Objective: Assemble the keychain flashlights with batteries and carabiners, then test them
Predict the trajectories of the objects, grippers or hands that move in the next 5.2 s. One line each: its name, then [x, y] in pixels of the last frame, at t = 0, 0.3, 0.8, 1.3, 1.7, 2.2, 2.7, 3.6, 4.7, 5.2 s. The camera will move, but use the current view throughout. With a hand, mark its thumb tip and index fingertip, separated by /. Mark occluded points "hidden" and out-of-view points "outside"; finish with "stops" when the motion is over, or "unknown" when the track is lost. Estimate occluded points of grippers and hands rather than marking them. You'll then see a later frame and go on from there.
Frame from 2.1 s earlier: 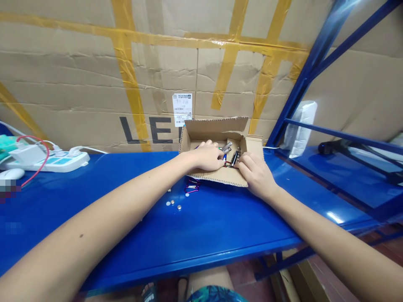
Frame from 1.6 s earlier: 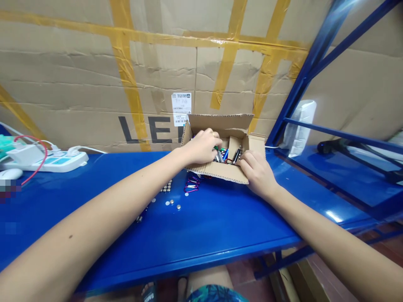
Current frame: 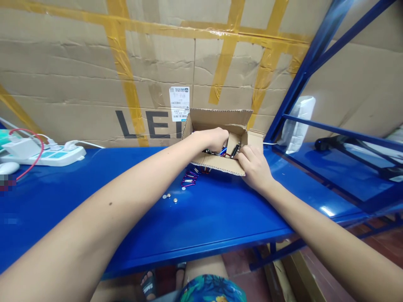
small open cardboard box: [222, 143] [228, 139] [238, 149] [245, 156] [239, 159] stops
silver keychain flashlight: hidden hidden [136, 171] [136, 171] [136, 171] [136, 171] [136, 171] hidden [166, 165] [167, 166]
silver flashlight end cap: hidden hidden hidden hidden hidden [181, 150] [186, 166] [195, 197] stops
left hand: [217, 152]/[219, 153] [224, 139]/[227, 141] [161, 148]/[160, 148] [156, 155]/[155, 154] [165, 160]/[163, 157] [162, 161]/[164, 163] [166, 197]/[168, 201] [173, 169]/[172, 173] [167, 167]/[171, 166] [168, 168]/[172, 167]
right hand: [236, 159]/[232, 161] [241, 158]/[236, 160] [248, 165]/[249, 166] [261, 168]/[262, 161] [168, 157]/[166, 157] [181, 152]/[184, 154] [205, 199]/[203, 199] [170, 174]/[174, 175] [172, 165]/[171, 163] [173, 166]/[173, 165]

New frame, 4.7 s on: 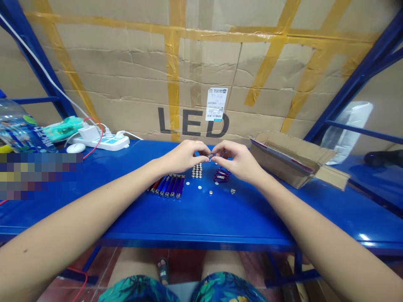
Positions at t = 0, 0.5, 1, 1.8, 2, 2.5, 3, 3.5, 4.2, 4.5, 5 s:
silver keychain flashlight: [211, 157] [211, 158] [211, 157] [220, 147] [230, 147] [229, 150] [229, 148] [221, 151] [222, 150] [221, 152] [216, 153]
left hand: [209, 160]/[211, 159] [208, 160]/[211, 160] [208, 160]/[212, 159] [209, 152]/[212, 150] [210, 156]/[214, 159] [215, 164]/[216, 166] [218, 152]/[220, 153] [218, 153]/[221, 155] [212, 191]/[211, 198] [213, 179]/[212, 182] [214, 153]/[217, 156]
right hand: [214, 158]/[214, 156] [214, 159]/[214, 158] [213, 161]/[213, 159] [220, 150]/[225, 146] [229, 143]/[233, 141] [226, 155]/[228, 150] [227, 153]/[229, 149] [218, 158]/[221, 152] [219, 157]/[223, 150] [218, 159]/[221, 152] [215, 162]/[218, 155]

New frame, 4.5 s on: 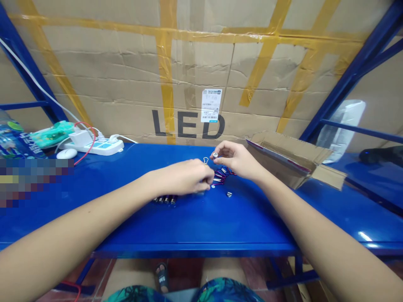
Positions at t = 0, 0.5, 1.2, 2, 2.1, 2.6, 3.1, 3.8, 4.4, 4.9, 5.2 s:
silver keychain flashlight: [215, 155] [211, 157] [199, 152] [210, 158] [210, 159] [208, 162] [208, 165] [208, 163] [199, 160] [201, 156] [200, 156]
silver flashlight end cap: [229, 195] [229, 195] [230, 195] [216, 156] [215, 158] [213, 162] [214, 166] [214, 164] [208, 172] stops
left hand: [208, 183]/[208, 186] [209, 156]/[212, 159] [198, 144]/[200, 144] [213, 159]/[215, 161] [214, 161]/[214, 162] [208, 160]/[207, 171] [211, 165]/[209, 170] [210, 164]/[209, 166] [204, 158]/[204, 161] [204, 157]/[207, 157] [203, 157]/[206, 157]
right hand: [213, 162]/[217, 155] [210, 165]/[213, 157] [225, 189]/[230, 187] [215, 157]/[218, 158] [214, 159]/[218, 160] [216, 162]/[211, 169] [216, 165]/[217, 172] [212, 166]/[216, 167] [212, 162]/[212, 165] [208, 172]/[208, 173] [208, 172]/[208, 170]

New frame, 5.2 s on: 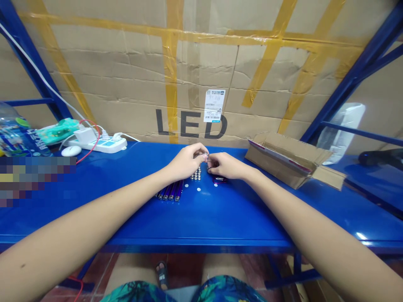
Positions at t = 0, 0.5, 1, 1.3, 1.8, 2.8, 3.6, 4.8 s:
silver keychain flashlight: [204, 154] [210, 158] [210, 159] [211, 160] [211, 164] [213, 167] [212, 163] [182, 143]
silver flashlight end cap: [209, 169] [214, 155] [214, 158] [215, 159] [216, 164] [216, 167] [216, 163] hidden
left hand: [207, 156]/[209, 156] [211, 160]/[212, 163] [213, 160]/[209, 167] [211, 157]/[210, 169] [215, 165]/[209, 173] [213, 167]/[210, 172] [212, 164]/[209, 168] [191, 141]/[191, 141]
right hand: [211, 170]/[211, 168] [213, 158]/[216, 156] [215, 159]/[216, 159] [215, 160]/[215, 160] [218, 163]/[216, 170] [218, 167]/[220, 171] [216, 163]/[220, 167] [203, 161]/[205, 160]

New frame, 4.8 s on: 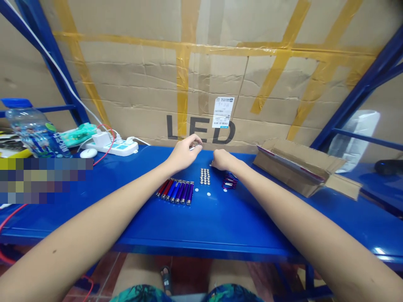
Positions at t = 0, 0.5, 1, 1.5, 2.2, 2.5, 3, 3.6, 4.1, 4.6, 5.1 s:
silver keychain flashlight: [193, 148] [204, 155] [208, 158] [212, 161] [210, 158] [209, 155] [216, 156] stops
silver carabiner: [212, 164] [218, 154] [217, 156] [217, 156] [216, 157] [223, 160] hidden hidden hidden hidden hidden
left hand: [201, 147]/[202, 146] [211, 155]/[213, 152] [215, 158]/[219, 156] [215, 163]/[217, 161] [213, 160]/[214, 159] [208, 156]/[211, 154] [222, 159]/[223, 153] [200, 126]/[215, 135] [197, 125]/[216, 137] stops
right hand: [212, 166]/[213, 164] [218, 155]/[221, 158] [218, 159]/[213, 160] [220, 159]/[211, 163] [222, 159]/[211, 158] [224, 160]/[217, 159] [220, 158]/[223, 167] [221, 159]/[219, 167] stops

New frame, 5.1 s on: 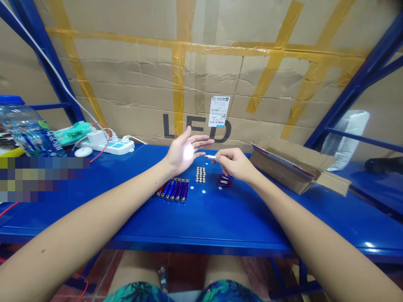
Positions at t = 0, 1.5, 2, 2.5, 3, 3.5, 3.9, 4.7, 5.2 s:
silver keychain flashlight: [210, 157] [209, 154] [205, 155] [201, 162] [201, 163] [200, 164] [197, 164] hidden hidden
purple keychain flashlight: [184, 191] [184, 191] [184, 191] [184, 191] [184, 191] [184, 191] [184, 191] [214, 194] [223, 190]
left hand: [194, 124]/[213, 137] [192, 124]/[211, 137] [200, 154]/[199, 156] [195, 161]/[197, 163] [194, 163]/[197, 165] [195, 163]/[197, 163] [186, 173]/[186, 175] [198, 175]/[202, 179] [200, 180]/[205, 186]
right hand: [216, 157]/[214, 166] [214, 155]/[214, 164] [206, 156]/[203, 157] [213, 163]/[208, 164] [218, 168]/[210, 165] [216, 167]/[209, 163] [199, 185]/[189, 188] [222, 205]/[219, 197] [232, 199]/[224, 193]

